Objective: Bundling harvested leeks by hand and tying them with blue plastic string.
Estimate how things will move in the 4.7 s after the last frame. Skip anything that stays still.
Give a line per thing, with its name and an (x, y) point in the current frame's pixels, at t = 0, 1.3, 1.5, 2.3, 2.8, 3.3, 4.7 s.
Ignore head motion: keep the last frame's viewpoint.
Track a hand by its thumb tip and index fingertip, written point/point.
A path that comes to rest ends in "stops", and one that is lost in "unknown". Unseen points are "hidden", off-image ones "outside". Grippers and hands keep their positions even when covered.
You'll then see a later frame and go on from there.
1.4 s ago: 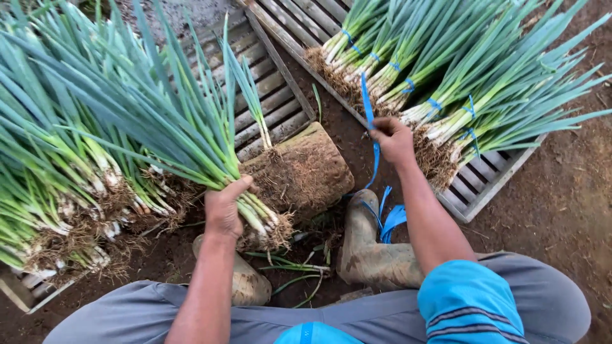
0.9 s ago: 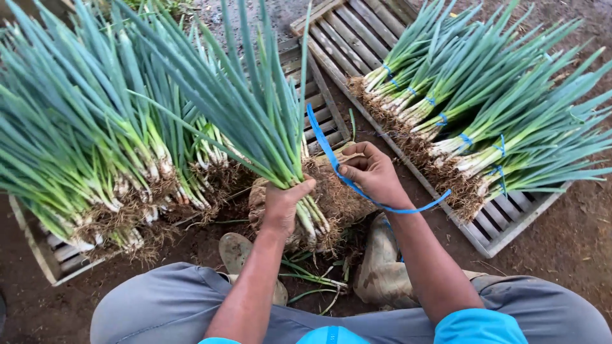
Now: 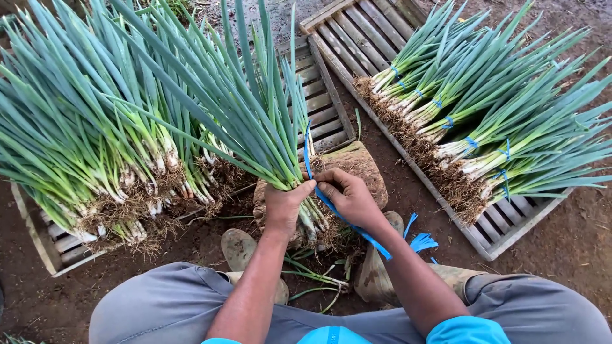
bunch of leeks: (270, 148) (281, 150) (279, 147) (288, 146) (293, 148) (299, 149) (205, 148)
wide blue plastic strip: (329, 204) (328, 189) (328, 213) (327, 207) (325, 208) (326, 208) (282, 178)
left hand: (317, 182)/(304, 169) (325, 187)/(307, 176) (315, 188)/(301, 172) (322, 194)/(308, 174) (320, 193)/(310, 176) (317, 194)/(309, 176) (265, 172)/(256, 165)
right hand: (321, 185)/(315, 180) (322, 188)/(329, 181) (329, 186)/(327, 175) (327, 183)/(324, 179) (329, 191)/(326, 185) (328, 192)/(329, 188) (501, 174)/(503, 172)

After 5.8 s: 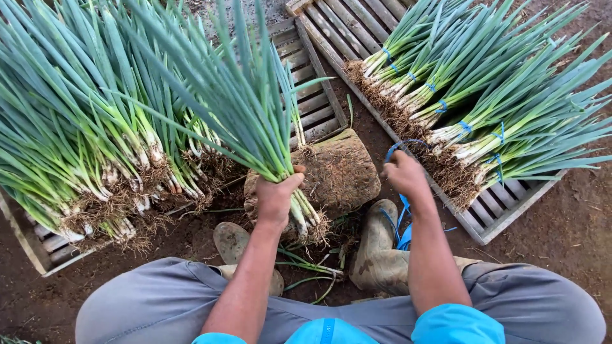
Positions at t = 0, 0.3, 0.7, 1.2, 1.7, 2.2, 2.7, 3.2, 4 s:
bunch of leeks: (256, 141) (289, 147) (283, 149) (286, 154) (304, 157) (307, 158) (316, 157) (305, 160) (413, 188)
thin blue plastic string: (395, 148) (374, 229) (318, 186) (312, 188) (310, 196) (308, 195) (311, 194) (314, 192) (374, 247)
left hand: (305, 174)/(296, 157) (320, 191)/(313, 164) (320, 190)/(310, 171) (311, 194)/(298, 181) (314, 195)/(297, 186) (320, 197)/(293, 178) (324, 196)/(308, 179) (299, 187)/(306, 186) (383, 227)/(377, 220)
right hand: (381, 171)/(383, 168) (334, 189)/(328, 187) (317, 171)/(311, 167) (325, 187)/(325, 187) (311, 200)/(314, 201) (318, 196)/(327, 195) (312, 195)/(318, 193) (337, 177)/(329, 182) (321, 229)/(308, 228)

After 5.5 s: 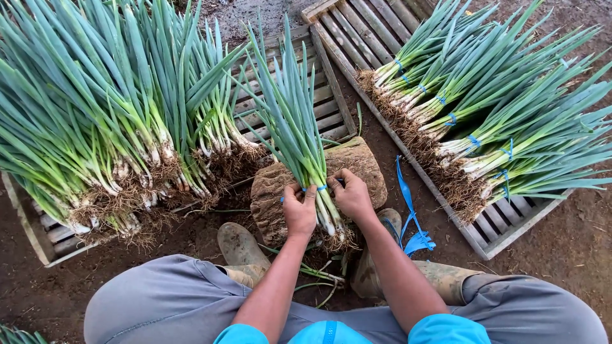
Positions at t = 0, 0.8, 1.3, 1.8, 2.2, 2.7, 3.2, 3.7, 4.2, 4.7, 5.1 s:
bunch of leeks: (305, 161) (317, 164) (307, 167) (307, 166) (314, 165) (319, 163) (317, 163) (316, 164) (314, 162) (308, 163) (305, 163)
left hand: (314, 185)/(304, 186) (310, 197)/(310, 190) (316, 194)/(305, 195) (304, 195)/(301, 197) (296, 196)/(295, 199) (295, 196)/(294, 197) (298, 194)/(294, 197) (301, 187)/(296, 192) (317, 189)/(317, 192) (318, 203)/(318, 188) (320, 198)/(319, 187)
right hand: (330, 180)/(330, 181) (336, 187)/(336, 188) (339, 185)/(336, 188) (335, 185)/(339, 187) (336, 184)/(341, 186) (335, 187)/(340, 187) (339, 183)/(339, 191) (336, 183)/(337, 189) (331, 183)/(332, 186) (327, 187)/(325, 191) (322, 192)/(320, 196)

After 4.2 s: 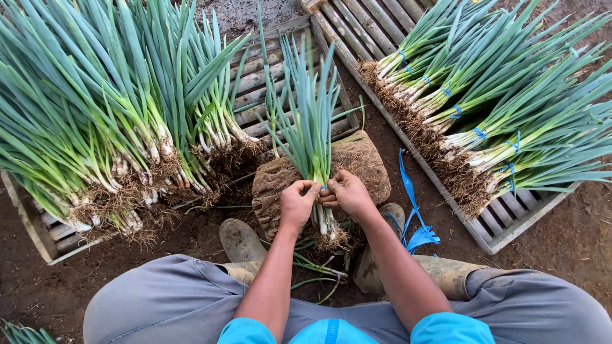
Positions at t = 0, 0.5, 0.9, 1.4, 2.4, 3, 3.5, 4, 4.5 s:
bunch of leeks: (314, 158) (308, 158) stops
left hand: (317, 185)/(317, 188) (318, 200)/(318, 184) (321, 194)/(319, 183) (314, 192)/(314, 184) (312, 192)/(315, 188) (316, 187)/(316, 190) (312, 183)/(312, 184) (309, 190)/(309, 189) (312, 192)/(311, 189)
right hand: (332, 179)/(333, 182) (327, 183)/(326, 187) (322, 188)/(321, 192) (315, 188)/(316, 191) (317, 191)/(315, 184) (327, 182)/(324, 185) (322, 193)/(321, 192) (316, 206)/(315, 200) (315, 198)/(315, 190)

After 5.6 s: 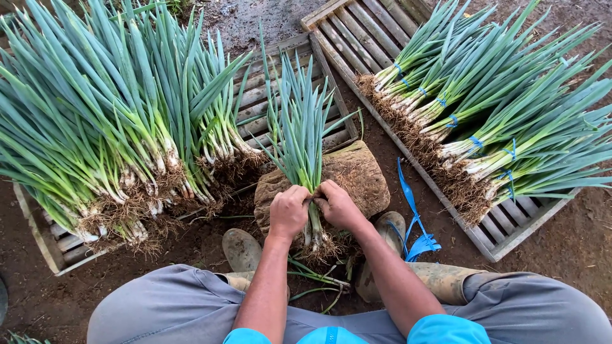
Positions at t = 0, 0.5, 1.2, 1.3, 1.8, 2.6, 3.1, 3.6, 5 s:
thin blue plastic string: (312, 199) (313, 197) (312, 198) (311, 197) (315, 193) (312, 197) (310, 199) (308, 199) (298, 195)
right hand: (317, 203)/(320, 198) (317, 198)/(316, 196) (315, 200)/(311, 194) (315, 193)/(312, 191) (321, 184)/(318, 183) (324, 188)/(321, 193) (325, 190)/(324, 193) (321, 197)/(319, 197) (307, 196)/(303, 190)

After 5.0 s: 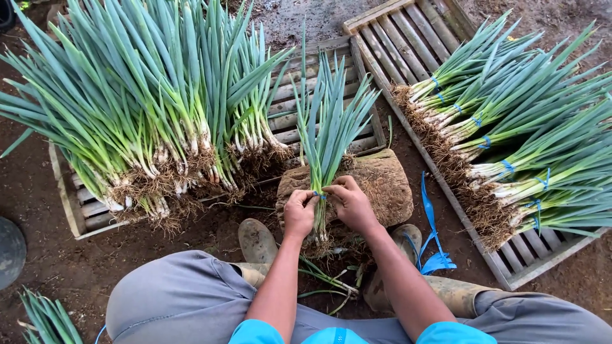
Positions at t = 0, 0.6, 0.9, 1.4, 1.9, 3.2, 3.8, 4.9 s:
bunch of leeks: (322, 164) (323, 163) (323, 165) (322, 165) (322, 163) (320, 165) (319, 166) (539, 124)
thin blue plastic string: (318, 194) (320, 192) (319, 195) hidden hidden (315, 195) (318, 197) (505, 143)
left hand: (319, 198)/(319, 197) (320, 202)/(319, 198) (319, 203)/(317, 198) (319, 195)/(320, 196) (318, 200)/(318, 198) (310, 201)/(309, 202) (317, 194)/(315, 186) (343, 184)/(348, 173)
right hand: (328, 197)/(326, 190) (323, 198)/(329, 200) (324, 200)/(328, 203) (326, 201)/(326, 197) (324, 198)/(324, 194) (329, 197)/(327, 196) (309, 199)/(329, 185) (499, 151)/(530, 146)

